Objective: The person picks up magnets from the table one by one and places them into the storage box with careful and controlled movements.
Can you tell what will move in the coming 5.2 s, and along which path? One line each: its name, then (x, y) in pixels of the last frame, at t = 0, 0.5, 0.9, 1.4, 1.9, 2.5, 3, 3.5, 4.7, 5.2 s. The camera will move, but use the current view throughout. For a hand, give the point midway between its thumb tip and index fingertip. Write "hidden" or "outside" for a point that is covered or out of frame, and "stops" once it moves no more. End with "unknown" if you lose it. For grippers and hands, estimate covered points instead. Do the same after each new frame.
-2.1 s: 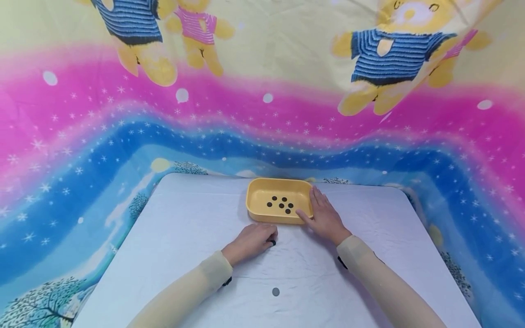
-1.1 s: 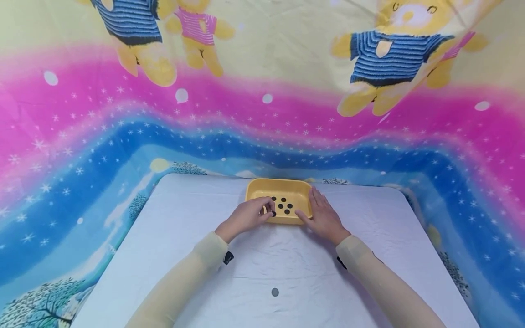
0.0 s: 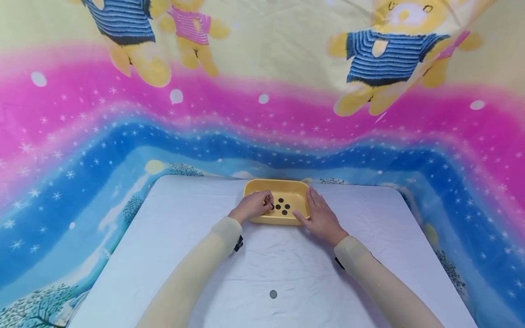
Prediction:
left hand: (274, 207) (274, 208) (275, 209) (276, 211) (275, 210) (276, 206) (277, 210) (277, 232) (277, 287) (277, 293)

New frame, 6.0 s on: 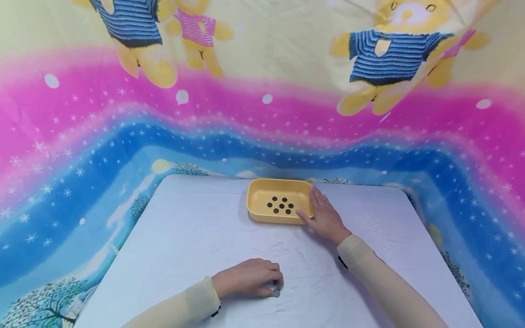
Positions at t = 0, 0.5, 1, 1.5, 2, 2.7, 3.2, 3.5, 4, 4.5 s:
round dark magnet: (276, 292) (276, 292) (276, 293) (273, 262) (267, 233) (266, 200) (269, 196) (270, 196) (271, 197) hidden
left hand: (280, 295) (279, 294) (279, 293) (274, 262) (270, 234) (268, 201) (271, 196) stops

